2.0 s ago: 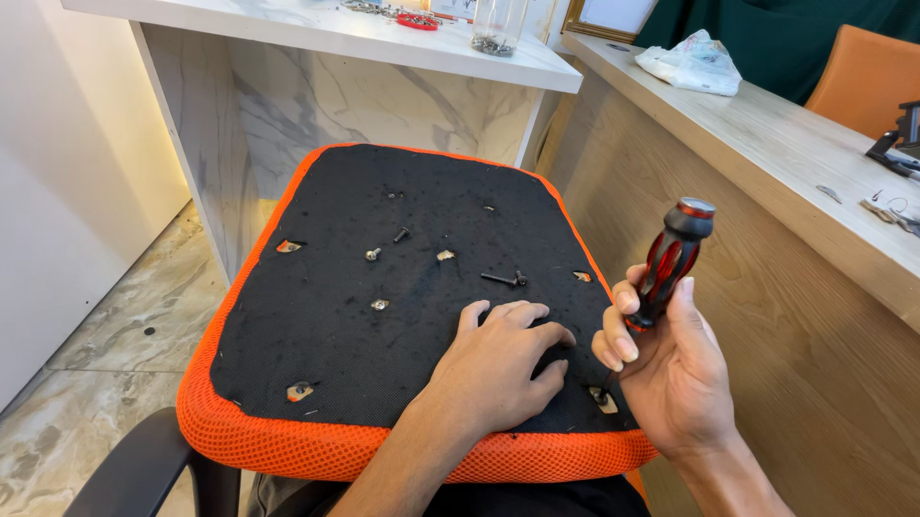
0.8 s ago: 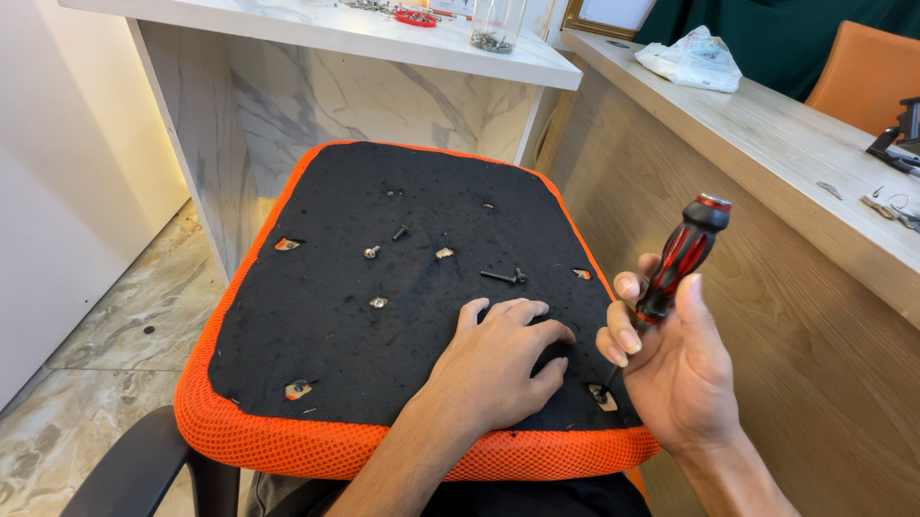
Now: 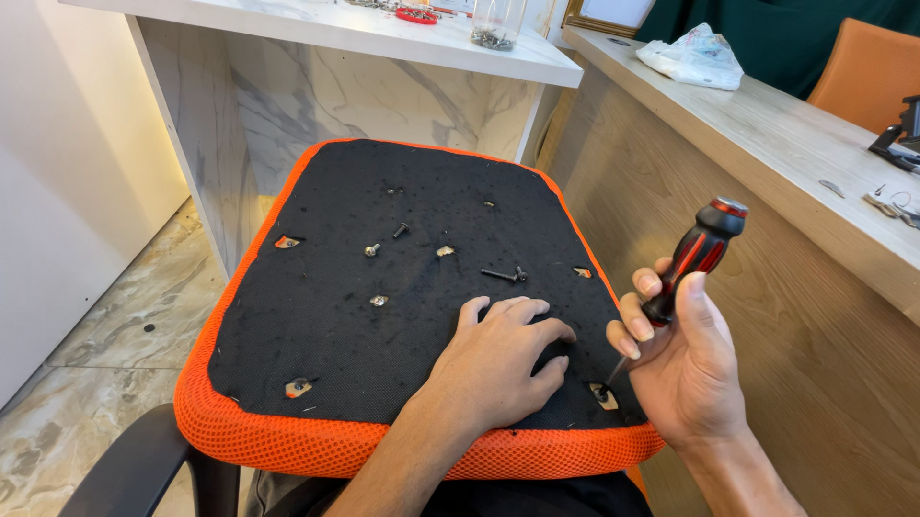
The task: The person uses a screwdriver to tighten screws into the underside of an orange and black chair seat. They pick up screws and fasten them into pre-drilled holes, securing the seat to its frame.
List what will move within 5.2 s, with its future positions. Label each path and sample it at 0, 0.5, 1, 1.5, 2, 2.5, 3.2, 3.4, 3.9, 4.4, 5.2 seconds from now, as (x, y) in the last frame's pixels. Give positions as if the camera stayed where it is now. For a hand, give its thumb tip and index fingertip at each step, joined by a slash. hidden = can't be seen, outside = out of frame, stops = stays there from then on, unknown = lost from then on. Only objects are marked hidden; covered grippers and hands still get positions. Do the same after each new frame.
right hand: (707, 276)/(658, 266) (712, 274)/(642, 262) (695, 275)/(630, 266) (683, 279)/(643, 262) (715, 271)/(652, 263) (675, 280)/(654, 265) (711, 273)/(646, 260) (691, 276)/(660, 265) (687, 277)/(648, 272) (683, 279)/(653, 270) (705, 276)/(639, 254)

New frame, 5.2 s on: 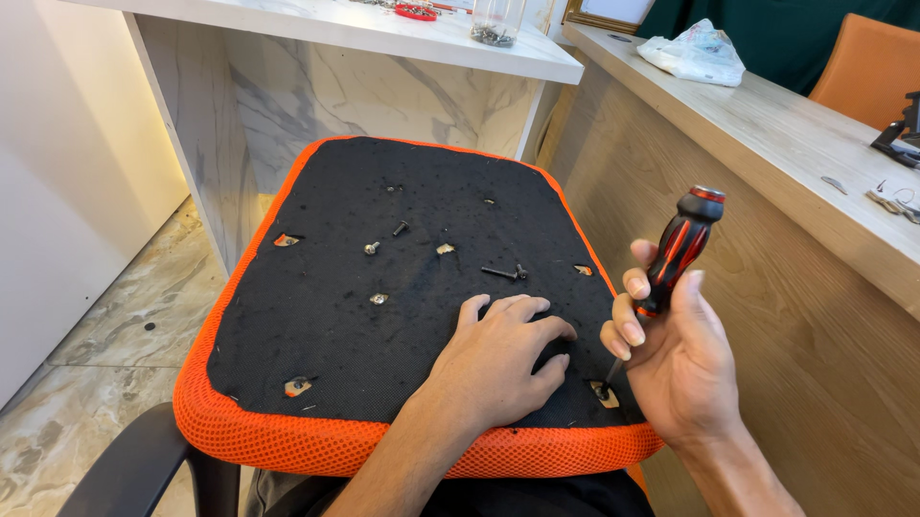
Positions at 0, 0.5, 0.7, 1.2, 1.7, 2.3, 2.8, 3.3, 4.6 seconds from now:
red and black screwdriver: (663, 276) (660, 277) (659, 281) (669, 282) (674, 283) (660, 278) (664, 278) (671, 282) (680, 284)
right hand: (706, 274)/(640, 253) (709, 275)/(636, 254) (674, 283)/(641, 268) (670, 283)/(649, 268) (719, 272)/(649, 265) (682, 284)/(641, 261) (698, 279)/(643, 261) (717, 274)/(647, 264) (712, 280)/(658, 268)

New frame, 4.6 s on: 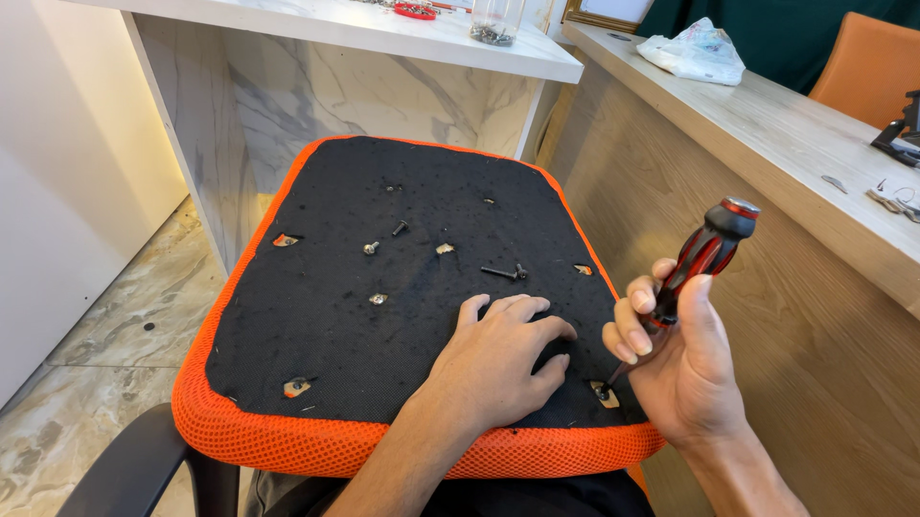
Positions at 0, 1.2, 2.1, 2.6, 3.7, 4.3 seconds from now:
red and black screwdriver: (680, 284) (719, 310) (679, 285) stops
right hand: (712, 281)/(657, 268) (735, 296)/(666, 261) (724, 275)/(659, 272) (699, 270)/(648, 254) (712, 267)/(666, 264) (732, 272)/(659, 266)

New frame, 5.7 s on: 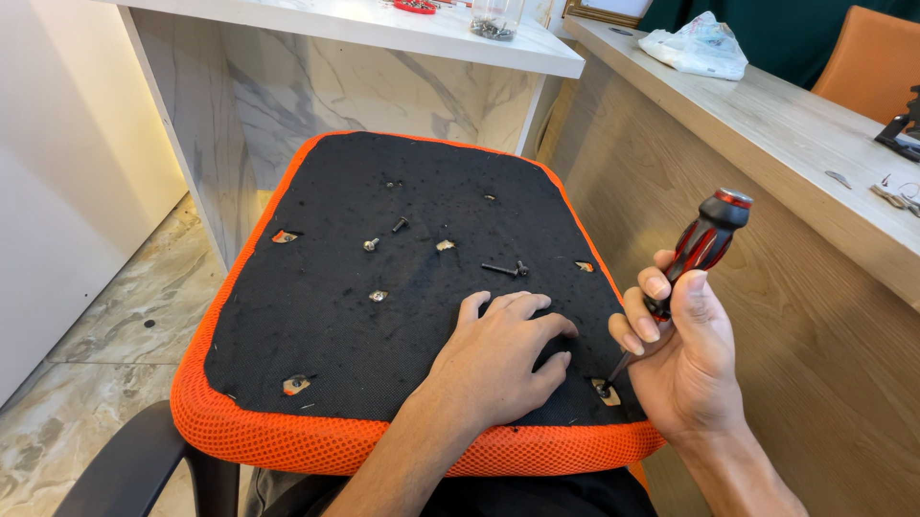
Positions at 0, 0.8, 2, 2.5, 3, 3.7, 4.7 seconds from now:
red and black screwdriver: (677, 279) (672, 276) (664, 276) (668, 276) (655, 272) (665, 275) (667, 277)
right hand: (708, 271)/(659, 254) (719, 267)/(644, 250) (708, 269)/(635, 255) (711, 266)/(644, 248) (693, 269)/(626, 253) (690, 285)/(648, 260) (711, 273)/(644, 265)

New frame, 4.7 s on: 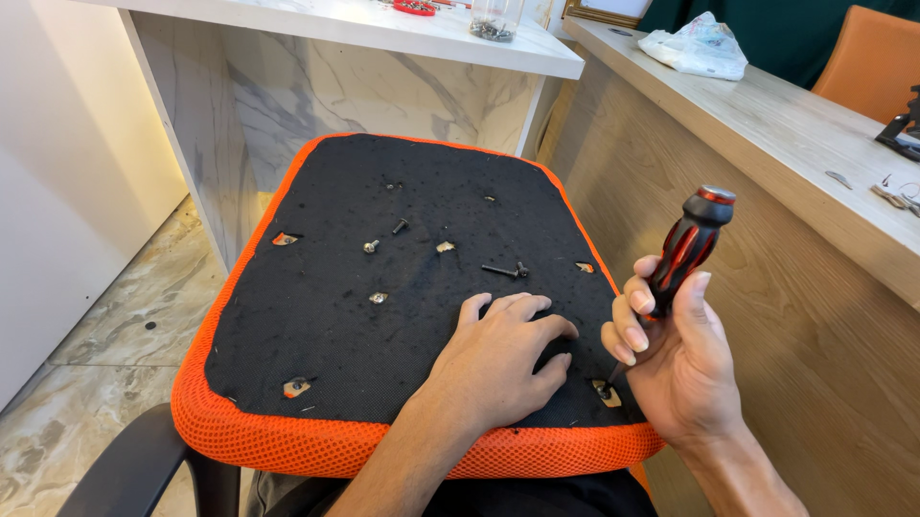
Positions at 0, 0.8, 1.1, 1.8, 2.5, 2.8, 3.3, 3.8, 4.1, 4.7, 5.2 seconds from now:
red and black screwdriver: (667, 277) (667, 278) (669, 278) (669, 278) (674, 279) (673, 277) (687, 284) (673, 296) (688, 311) (678, 333) (681, 328)
left hand: (564, 368)/(568, 338) (564, 368)/(568, 341) (565, 369)/(569, 341) (564, 369)/(569, 342) (564, 368)/(569, 338) (565, 368)/(569, 338) (564, 368)/(569, 340) (563, 367)/(568, 342) (564, 368)/(565, 309) (552, 361)/(523, 309) (536, 338)/(511, 287)
right hand: (710, 273)/(644, 265) (697, 279)/(645, 262) (724, 282)/(645, 266) (711, 268)/(642, 261) (702, 274)/(652, 263) (714, 269)/(645, 260) (745, 277)/(660, 263) (695, 275)/(661, 276) (714, 291)/(680, 295) (710, 315)/(678, 314) (712, 315)/(681, 309)

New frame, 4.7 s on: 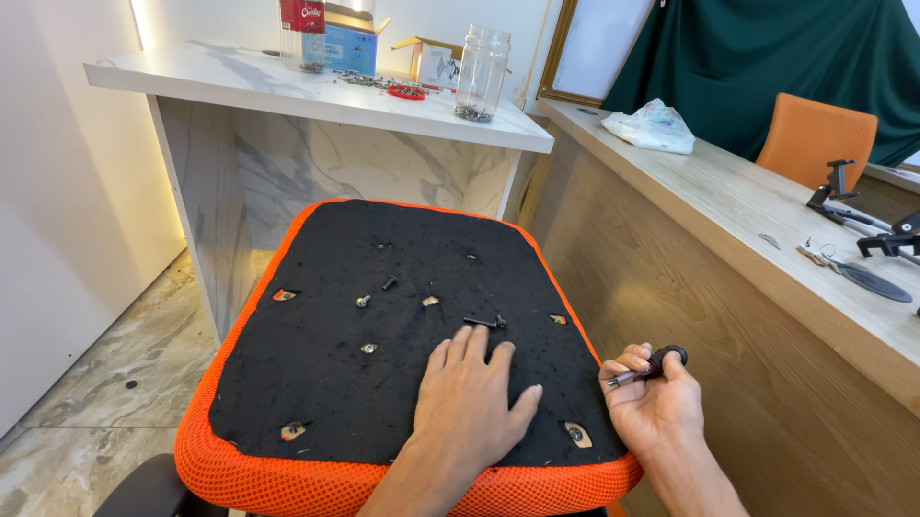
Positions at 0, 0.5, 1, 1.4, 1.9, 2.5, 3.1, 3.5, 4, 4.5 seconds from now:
long black screw: (480, 322) (480, 322) (485, 313) (489, 306) (495, 298) (493, 310) (322, 284) (315, 290) (266, 277) (287, 278)
short silver bolt: (362, 300) (362, 300) (362, 300) (362, 300) (362, 300) (362, 300) (332, 276) stops
left hand: (532, 395)/(505, 347) (517, 373)/(494, 326) (491, 334)/(475, 322) (498, 319)/(483, 321) (492, 306)/(499, 299) (501, 315)/(496, 312) (325, 272)/(326, 262) (312, 280)/(320, 277) (270, 269)/(261, 257) (289, 272)/(292, 255)

